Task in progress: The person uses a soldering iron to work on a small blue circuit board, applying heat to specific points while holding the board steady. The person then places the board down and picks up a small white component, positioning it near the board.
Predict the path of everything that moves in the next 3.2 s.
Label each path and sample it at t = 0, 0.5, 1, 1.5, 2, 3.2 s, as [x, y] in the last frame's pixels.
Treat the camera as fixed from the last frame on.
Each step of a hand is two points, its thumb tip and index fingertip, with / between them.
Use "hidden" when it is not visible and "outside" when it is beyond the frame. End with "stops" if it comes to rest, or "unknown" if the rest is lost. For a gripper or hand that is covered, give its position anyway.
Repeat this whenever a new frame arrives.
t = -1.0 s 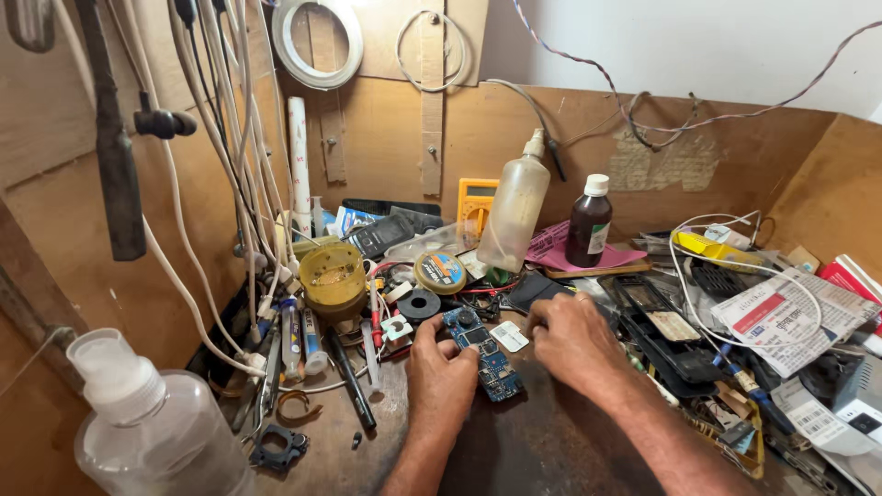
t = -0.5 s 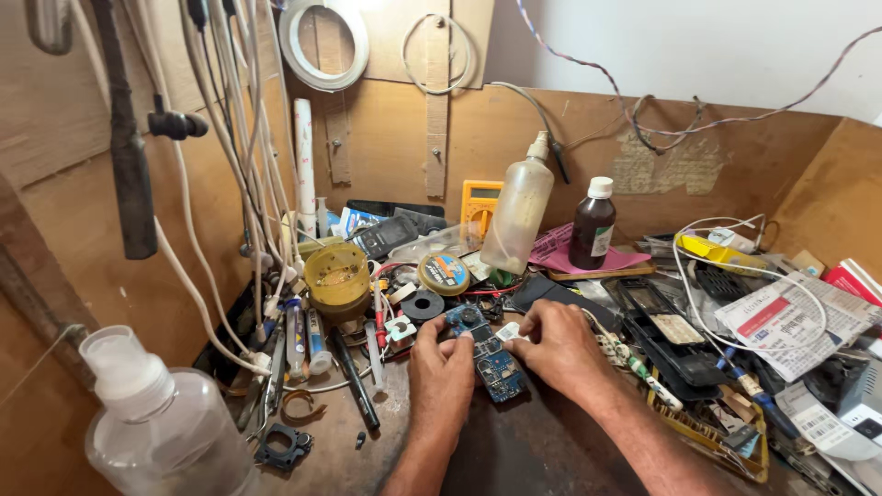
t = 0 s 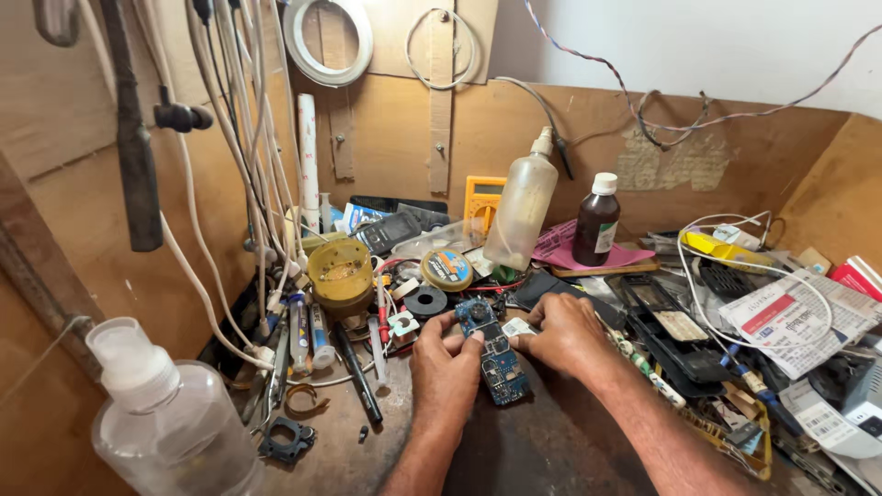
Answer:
small white square component: [518, 328] [533, 330] [558, 368] [554, 378] [563, 363] [485, 336]
right hand: [512, 343]/[537, 319] [533, 342]/[534, 312] [553, 368]/[559, 343] [544, 402]/[559, 365] [543, 374]/[563, 351] [487, 345]/[499, 326]

